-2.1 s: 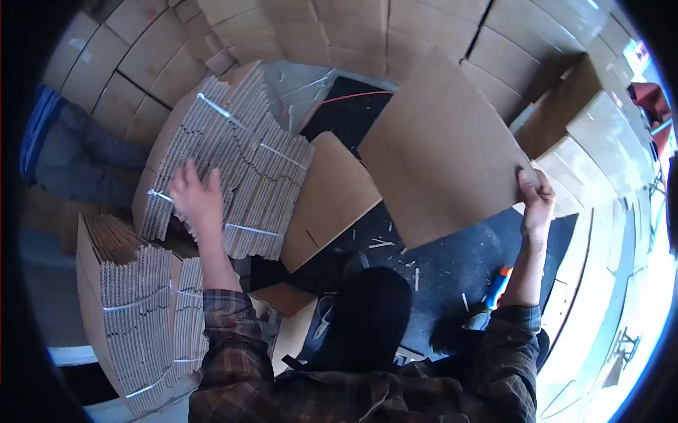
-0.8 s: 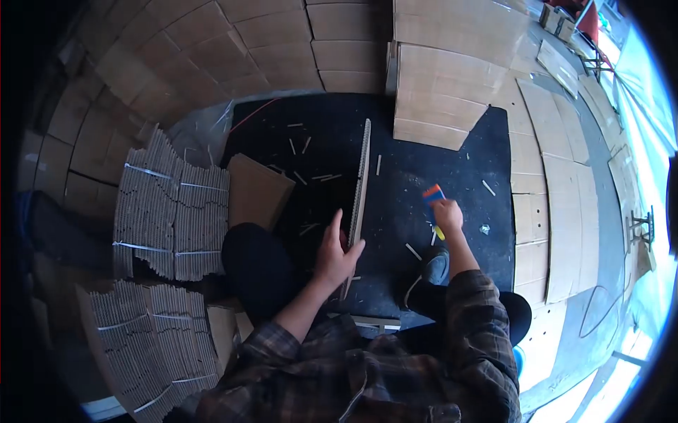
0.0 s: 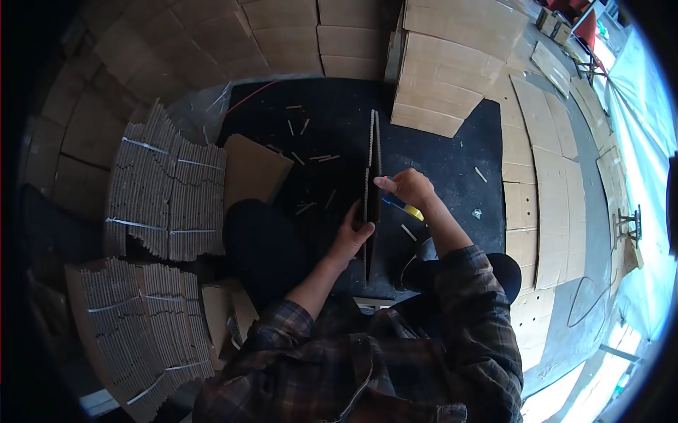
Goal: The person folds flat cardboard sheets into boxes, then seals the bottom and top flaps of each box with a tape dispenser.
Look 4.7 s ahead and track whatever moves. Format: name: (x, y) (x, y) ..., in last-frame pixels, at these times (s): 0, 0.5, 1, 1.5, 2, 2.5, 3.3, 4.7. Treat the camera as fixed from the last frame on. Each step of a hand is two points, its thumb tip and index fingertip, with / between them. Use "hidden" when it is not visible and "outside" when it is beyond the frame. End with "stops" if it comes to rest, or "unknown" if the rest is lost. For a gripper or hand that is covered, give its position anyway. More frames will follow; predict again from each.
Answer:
brown cardboard box: (373, 192) (364, 187) (351, 199) (348, 195) (356, 202) (345, 195) (346, 204) (347, 198)
blue and orange tape dispenser: (403, 204) (429, 184) (404, 212) (404, 215) (405, 214) (402, 214) hidden hidden
left hand: (376, 223)/(361, 200) (326, 184)/(324, 185) (342, 203)/(330, 176) (366, 228)/(358, 231) (364, 168)/(362, 142) (387, 177)/(379, 176) (319, 197)/(311, 180) (375, 225)/(342, 189)
right hand: (374, 181)/(392, 192) (402, 193)/(415, 197) (381, 212)/(389, 219) (379, 214)/(388, 220) (384, 215)/(392, 221) (371, 217)/(387, 223) (366, 191)/(379, 193) (370, 191)/(381, 194)

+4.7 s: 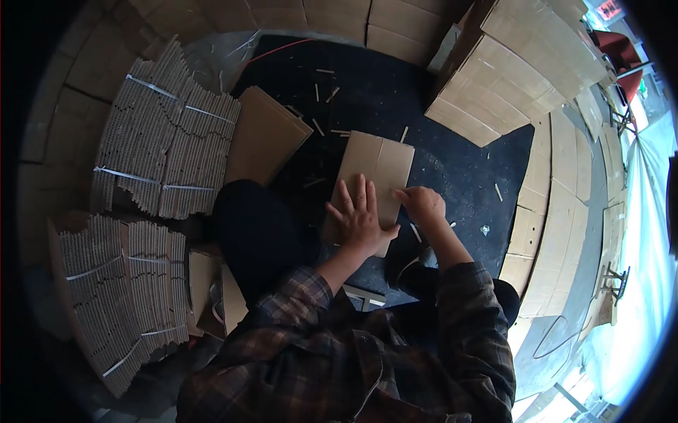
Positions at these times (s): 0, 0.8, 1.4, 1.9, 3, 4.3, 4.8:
brown cardboard box: (371, 190) (375, 184) (371, 195) (365, 193) (356, 179) (361, 180) (369, 176)
blue and orange tape dispenser: hidden (407, 146) (368, 149) (365, 148) (413, 177) (422, 194) (432, 184)
left hand: (394, 228)/(368, 181) (383, 235)/(379, 187) (395, 241)/(395, 200) (393, 226)/(395, 199) (368, 219)/(362, 172) (370, 220)/(366, 173) (388, 213)/(375, 168)
right hand: (397, 190)/(406, 194) (426, 137)/(424, 125) (344, 145)/(354, 129) (345, 146)/(359, 133) (428, 203)/(421, 165) (421, 199)/(415, 179) (434, 187)/(428, 168)

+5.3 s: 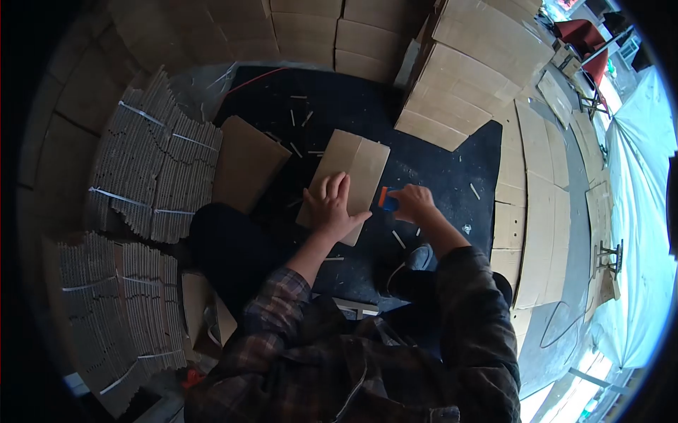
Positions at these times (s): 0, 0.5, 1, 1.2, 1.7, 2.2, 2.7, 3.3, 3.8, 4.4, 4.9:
blue and orange tape dispenser: (395, 202) (398, 220) (375, 219) (374, 221) (368, 218) (369, 217) (365, 215) (360, 221) (365, 216) (359, 219) (356, 214)
left hand: (362, 214)/(345, 179) (352, 191)/(372, 199) (325, 188)/(350, 201) (331, 192)/(348, 201) (327, 187)/(345, 198) (331, 191)/(342, 197) (326, 190)/(340, 197) (329, 202)/(341, 203) (298, 184)/(307, 189) (289, 182)/(292, 181) (288, 183)/(290, 183)
right hand: (400, 215)/(391, 199) (412, 253)/(408, 209) (384, 249)/(395, 220) (381, 241)/(392, 222) (380, 234)/(390, 218) (380, 233)/(388, 214) (376, 232)/(384, 212) (370, 238)/(380, 218) (377, 230)/(389, 212) (368, 229)/(380, 220) (358, 222)/(374, 215)

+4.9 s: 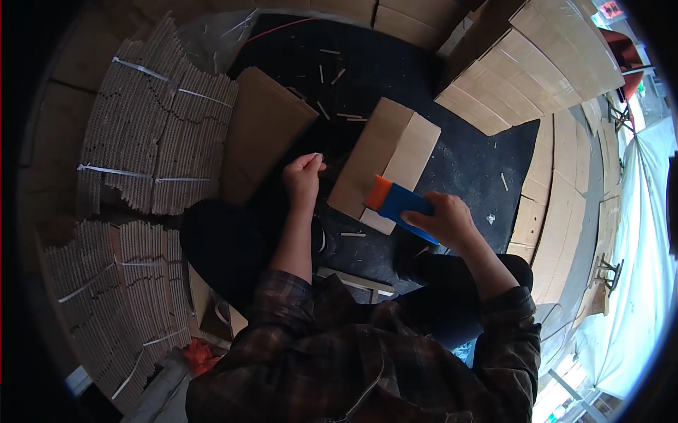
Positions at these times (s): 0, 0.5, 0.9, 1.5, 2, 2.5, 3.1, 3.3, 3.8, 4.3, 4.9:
brown cardboard box: (385, 164) (381, 164) (367, 166) (375, 165) (375, 163) (385, 166) (390, 166) (391, 167) (391, 167) (389, 165) (385, 164)
blue and orange tape dispenser: (403, 206) (398, 203) (399, 203) (400, 202) (399, 202) (399, 201) (402, 204) (403, 207) (457, 238) (427, 217) (442, 205)
left hand: (319, 155)/(320, 154) (343, 168)/(345, 169) (314, 163)/(335, 160) (317, 172)/(334, 171) (331, 160)/(334, 152) (348, 133)/(360, 147) (369, 181)/(354, 157) (370, 180)/(351, 159) (368, 180)/(352, 164) (367, 180)/(352, 163) (360, 175)/(349, 174)
right hand: (406, 218)/(421, 209) (400, 210)/(417, 206) (401, 209)/(418, 208) (400, 208)/(419, 208) (400, 208)/(419, 206) (399, 208)/(419, 205) (401, 208)/(418, 206) (400, 213)/(417, 206) (459, 243)/(470, 239) (419, 213)/(433, 210) (422, 183)/(433, 172)

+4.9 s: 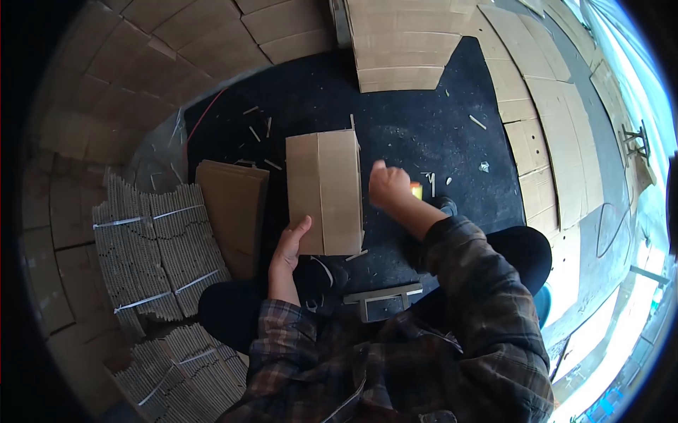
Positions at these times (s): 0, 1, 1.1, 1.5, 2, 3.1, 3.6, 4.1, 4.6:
brown cardboard box: (324, 192) (337, 190) (343, 187) (349, 182) (345, 181) (345, 181) (343, 183) (332, 186) (346, 185)
blue and orange tape dispenser: (408, 194) (425, 201) (429, 218) (470, 175) (394, 198) (338, 183) (338, 183) (341, 182) (378, 174)
left hand: (307, 216)/(308, 214) (283, 209)/(290, 206) (287, 193)/(288, 193) (299, 184)/(281, 178) (319, 201)/(351, 192) (260, 203)/(264, 203) (298, 195)/(302, 194) (283, 210)/(301, 199) (341, 219)/(299, 185)
right hand: (375, 186)/(382, 167) (424, 197)/(406, 167) (427, 220)/(416, 185) (465, 171)/(485, 160) (399, 196)/(412, 176) (327, 183)/(349, 166) (328, 184)/(351, 167) (329, 184)/(353, 166) (371, 173)/(391, 159)

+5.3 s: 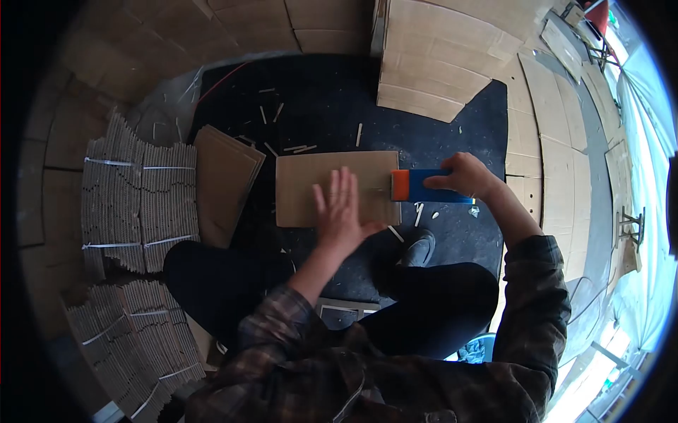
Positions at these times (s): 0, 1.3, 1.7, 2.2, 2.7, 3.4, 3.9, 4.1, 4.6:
brown cardboard box: (338, 189) hidden (339, 187) (335, 193) (357, 163) hidden hidden hidden hidden
blue and orange tape dispenser: (428, 186) (418, 196) (432, 192) (418, 236) (537, 282) (595, 2) (588, 21) (581, 14) (572, 17)
right hand: (427, 184)/(444, 181) (401, 196)/(400, 187) (414, 191)/(426, 185) (389, 222)/(403, 211) (519, 276)/(555, 216) unknown

